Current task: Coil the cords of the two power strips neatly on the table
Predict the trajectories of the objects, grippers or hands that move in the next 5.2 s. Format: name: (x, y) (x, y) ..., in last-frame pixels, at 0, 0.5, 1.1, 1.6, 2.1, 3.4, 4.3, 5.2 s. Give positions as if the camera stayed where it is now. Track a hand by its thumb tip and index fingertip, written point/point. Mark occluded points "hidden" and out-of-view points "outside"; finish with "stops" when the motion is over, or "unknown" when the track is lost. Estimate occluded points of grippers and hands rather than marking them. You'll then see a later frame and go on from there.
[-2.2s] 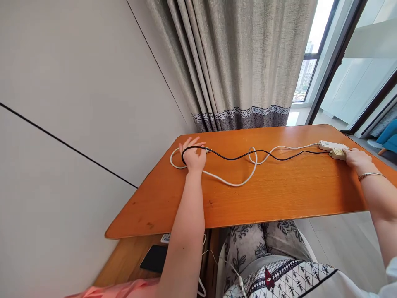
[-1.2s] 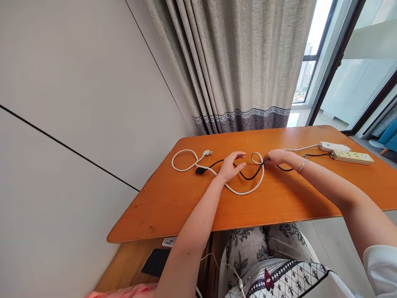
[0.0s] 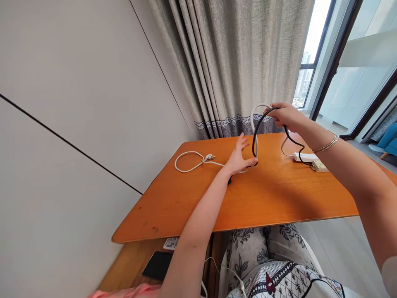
cream power strip with black cord: (321, 166) (323, 166) (306, 174) (273, 187) (258, 194) (239, 187) (263, 202) (261, 201)
white power strip with white cord: (306, 157) (307, 157) (284, 163) (260, 170) (250, 171) (240, 163) (257, 176) (253, 171)
left hand: (259, 159)/(246, 134) (254, 115)/(250, 125) (266, 137)/(264, 122) (256, 160)/(251, 165) (240, 146)/(241, 160) (214, 137)/(218, 148) (237, 145)/(246, 161) (248, 161)/(246, 162)
right hand: (261, 116)/(267, 113) (252, 121)/(258, 117) (238, 39)/(250, 61) (300, 29)/(301, 43) (316, 83)/(317, 92) (291, 165)/(289, 166) (229, 148)/(238, 150) (258, 148)/(252, 157)

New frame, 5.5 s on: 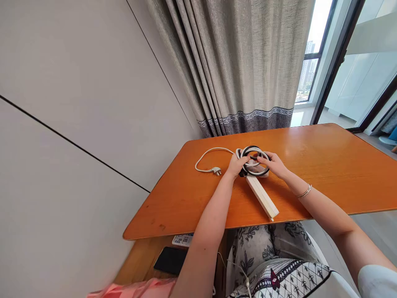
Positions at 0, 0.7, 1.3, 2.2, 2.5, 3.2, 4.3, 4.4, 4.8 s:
cream power strip with black cord: (262, 196) (267, 198) (266, 192) (265, 195) (265, 196) (266, 196) (271, 199) (269, 198) (261, 192)
left hand: (251, 158)/(248, 159) (262, 160)/(258, 160) (261, 155)/(249, 147) (262, 159)/(261, 161) (262, 161)/(262, 161) (265, 160)/(260, 163) (258, 153)/(259, 153) (252, 148)/(255, 148) (263, 142)/(263, 143)
right hand: (254, 159)/(253, 158) (268, 152)/(265, 150) (269, 149)/(270, 146) (261, 153)/(266, 153) (260, 155)/(264, 154) (267, 152)/(267, 141) (260, 160)/(255, 153) (257, 158)/(256, 142) (255, 182)/(253, 138)

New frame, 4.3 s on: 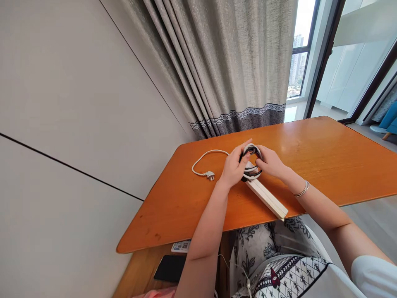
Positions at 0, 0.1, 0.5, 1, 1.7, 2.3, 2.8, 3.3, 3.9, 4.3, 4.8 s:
cream power strip with black cord: (267, 198) (264, 197) (254, 192) (255, 197) (261, 196) (260, 193) (252, 167) (264, 154) (251, 182) (254, 180) (259, 180)
white power strip with white cord: (251, 168) (249, 166) (245, 174) (247, 173) (248, 169) (258, 164) (261, 147) (274, 140) (241, 167) (246, 162) (257, 161)
left hand: (249, 153)/(251, 152) (243, 148)/(247, 147) (252, 142)/(254, 142) (253, 138)/(255, 142) (257, 135)/(255, 139) (260, 152)/(253, 134) (242, 157)/(241, 147) (239, 157)/(241, 159) (205, 131)/(208, 129) (190, 140)/(199, 146) (251, 173)/(254, 152)
right hand: (254, 159)/(248, 152) (249, 158)/(248, 141) (248, 182)/(244, 137) (241, 173)/(241, 142) (243, 162)/(244, 145) (250, 130)/(247, 138) (283, 107)/(270, 113) (312, 105)/(299, 113) (251, 114)/(251, 130) (252, 115)/(252, 131) (265, 105)/(260, 122)

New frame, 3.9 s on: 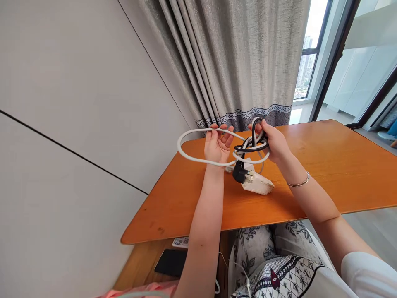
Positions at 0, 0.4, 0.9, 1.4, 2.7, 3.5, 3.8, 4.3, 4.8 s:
cream power strip with black cord: (258, 183) (261, 181) (265, 181) (259, 189) hidden (184, 191) stops
white power strip with white cord: (249, 167) (254, 162) (264, 162) (266, 167) hidden (179, 174) stops
left hand: (212, 129)/(216, 128) (197, 137)/(206, 143) (257, 173)/(259, 153) (252, 169)/(263, 162) unknown
right hand: (261, 114)/(259, 131) (262, 116)/(260, 131) (275, 106)/(269, 122) (283, 107)/(274, 117) (248, 155)/(249, 156) (259, 169)/(255, 163) stops

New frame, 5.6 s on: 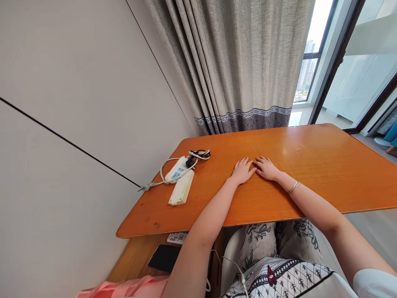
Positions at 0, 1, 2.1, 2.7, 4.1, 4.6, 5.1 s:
cream power strip with black cord: (181, 188) (181, 188) (183, 185) (207, 177) (211, 177) stops
white power strip with white cord: (177, 171) (177, 170) (183, 166) (222, 158) (228, 159) (226, 162) (226, 162)
left hand: (256, 168)/(253, 161) (211, 156)/(202, 153) (216, 153)/(211, 147) (249, 157)/(252, 148) (249, 166)/(248, 163) (244, 162)/(247, 163) (250, 162)/(251, 162)
right hand: (255, 169)/(253, 162) (254, 170)/(253, 163) (255, 170)/(253, 163) (251, 164)/(250, 157) (250, 168)/(258, 148) (256, 160)/(258, 155) (257, 159)/(258, 152)

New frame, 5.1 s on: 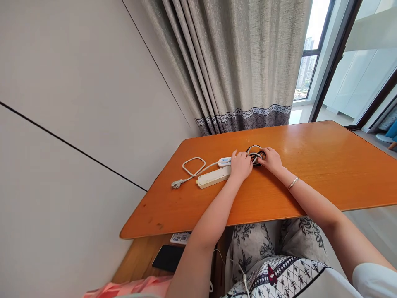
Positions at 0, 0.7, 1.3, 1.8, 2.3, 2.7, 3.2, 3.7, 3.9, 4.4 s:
white power strip with white cord: (226, 161) (225, 162) (226, 159) (233, 159) (233, 160) (228, 160) (230, 158) stops
left hand: (250, 160)/(251, 161) (250, 164)/(251, 163) (247, 162)/(247, 162) (251, 169)/(260, 167) (254, 162)/(252, 153) (256, 169)/(250, 164) (252, 165)/(252, 166) (252, 160)/(252, 158) (252, 157)/(249, 159) (251, 165)/(251, 167)
right hand: (257, 157)/(259, 151) (259, 156)/(254, 153) (260, 152)/(260, 148) (264, 146)/(266, 142) (263, 145)/(264, 144) (258, 154)/(257, 147) (257, 155)/(254, 149) (254, 159)/(253, 156) (254, 163)/(255, 158) (260, 154)/(263, 148)

